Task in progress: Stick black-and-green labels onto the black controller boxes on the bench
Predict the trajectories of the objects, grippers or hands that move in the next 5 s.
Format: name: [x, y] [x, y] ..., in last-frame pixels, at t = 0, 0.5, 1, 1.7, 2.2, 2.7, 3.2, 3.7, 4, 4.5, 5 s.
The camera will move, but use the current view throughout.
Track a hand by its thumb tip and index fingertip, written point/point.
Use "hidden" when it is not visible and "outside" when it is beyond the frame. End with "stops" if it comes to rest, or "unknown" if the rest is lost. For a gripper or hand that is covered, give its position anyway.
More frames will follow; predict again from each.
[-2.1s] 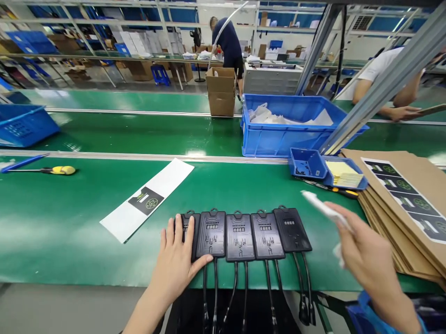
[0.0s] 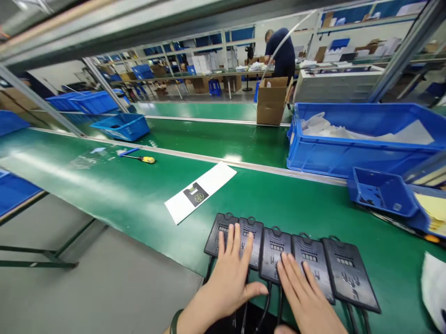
white backing sheet for a single label: [201, 191] [204, 189] [206, 162] [295, 136] [374, 113] hidden hidden hidden hidden hidden hidden
black-and-green label: [196, 194] [198, 197] [210, 167] [306, 214] [442, 280] [364, 264] [347, 272] [345, 282] [342, 283] stops
left hand: [270, 301]/[256, 235] [201, 184]/[195, 177] [205, 160]/[204, 166] unknown

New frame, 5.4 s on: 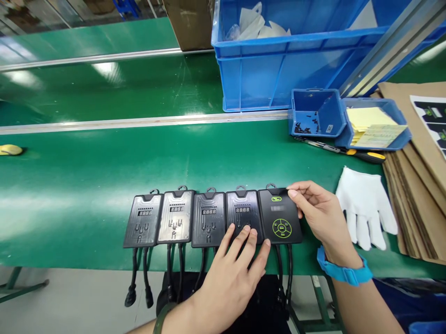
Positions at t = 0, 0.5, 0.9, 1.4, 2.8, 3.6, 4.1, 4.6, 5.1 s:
white sheet with several labels: [433, 121] [433, 121] [433, 121] [433, 121] [263, 240] [198, 213] [173, 203] stops
black-and-green label: hidden hidden hidden hidden [265, 269] [271, 230] [274, 211] [248, 218] [247, 218]
left hand: [264, 264]/[270, 241] [259, 267]/[270, 242] [259, 266]/[269, 242] [266, 267]/[271, 244] [266, 250]/[280, 243] unknown
right hand: [288, 191]/[287, 190] [287, 191]/[285, 190] [286, 192]/[284, 191] [265, 221]/[269, 189] [264, 333]/[245, 294] unknown

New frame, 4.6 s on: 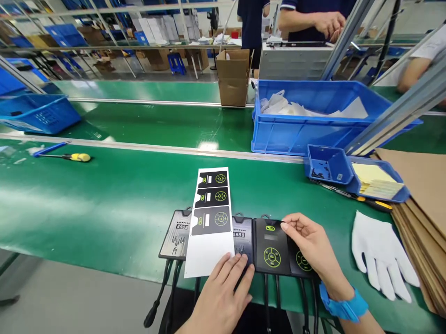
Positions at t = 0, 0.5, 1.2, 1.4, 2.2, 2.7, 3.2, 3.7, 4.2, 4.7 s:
black-and-green label: [302, 257] [302, 257] [302, 257] [302, 257] [302, 257] [302, 257] [302, 257] [312, 253] stops
black controller box: [302, 257] [302, 257] [302, 257] [302, 257] [302, 257] [302, 257] [302, 257] [311, 253] stops
left hand: [250, 287]/[255, 267] [252, 287]/[259, 268] [254, 289]/[260, 268] [254, 288]/[260, 268] [251, 285]/[259, 267] [249, 259]/[248, 242] [293, 290]/[298, 249] [299, 281]/[318, 222] [298, 288]/[317, 219] [300, 288]/[320, 217]
right hand: [281, 223]/[283, 224] [280, 224]/[282, 226] [278, 225]/[279, 225] [277, 224]/[277, 224] [260, 329]/[256, 256] [328, 287]/[321, 283] [326, 271]/[322, 247] [328, 256]/[318, 242] [325, 253]/[310, 236] [321, 253]/[306, 234]

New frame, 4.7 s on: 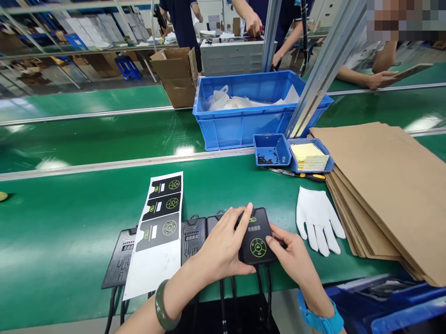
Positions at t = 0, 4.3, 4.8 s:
blue utility knife: hidden [134, 235] [310, 263]
left hand: [252, 274]/[252, 204] [84, 259]/[112, 238] [247, 275]/[248, 215]
right hand: [266, 236]/[258, 220] [81, 286]/[111, 233] [308, 267]/[295, 248]

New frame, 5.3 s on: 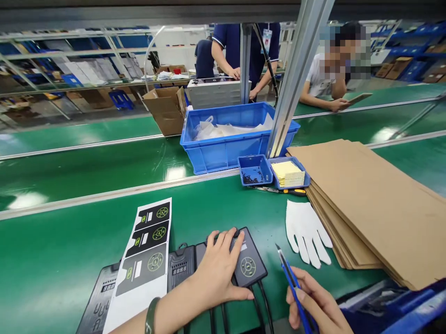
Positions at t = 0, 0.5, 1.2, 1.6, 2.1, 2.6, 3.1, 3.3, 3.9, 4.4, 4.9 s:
blue utility knife: [294, 288] [277, 262] [260, 235] [260, 233] [287, 239] [268, 232] [269, 233] [270, 234] [281, 232] stops
left hand: [254, 308]/[245, 234] [253, 300]/[248, 226] [247, 298]/[248, 230] [243, 299]/[245, 233] [247, 306]/[245, 233] [248, 301]/[247, 235] [248, 302]/[247, 234] [250, 290]/[248, 233] [249, 289]/[247, 237] [250, 281]/[248, 240] [247, 257]/[251, 247]

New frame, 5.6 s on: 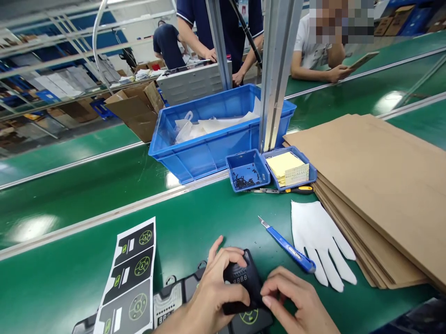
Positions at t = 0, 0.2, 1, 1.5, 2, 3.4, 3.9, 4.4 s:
left hand: [243, 296]/[251, 306] [247, 297]/[250, 307] [249, 295]/[250, 304] [250, 299]/[251, 306] [249, 297]/[251, 305] [252, 301]/[252, 305] [252, 301]/[250, 305] [248, 290]/[251, 304]
right hand: [267, 292]/[265, 304] [263, 296]/[257, 306] [263, 301]/[256, 311] [264, 301]/[256, 310] [265, 301]/[256, 310] [264, 302]/[256, 313] [264, 301]/[255, 309] [263, 301]/[255, 306]

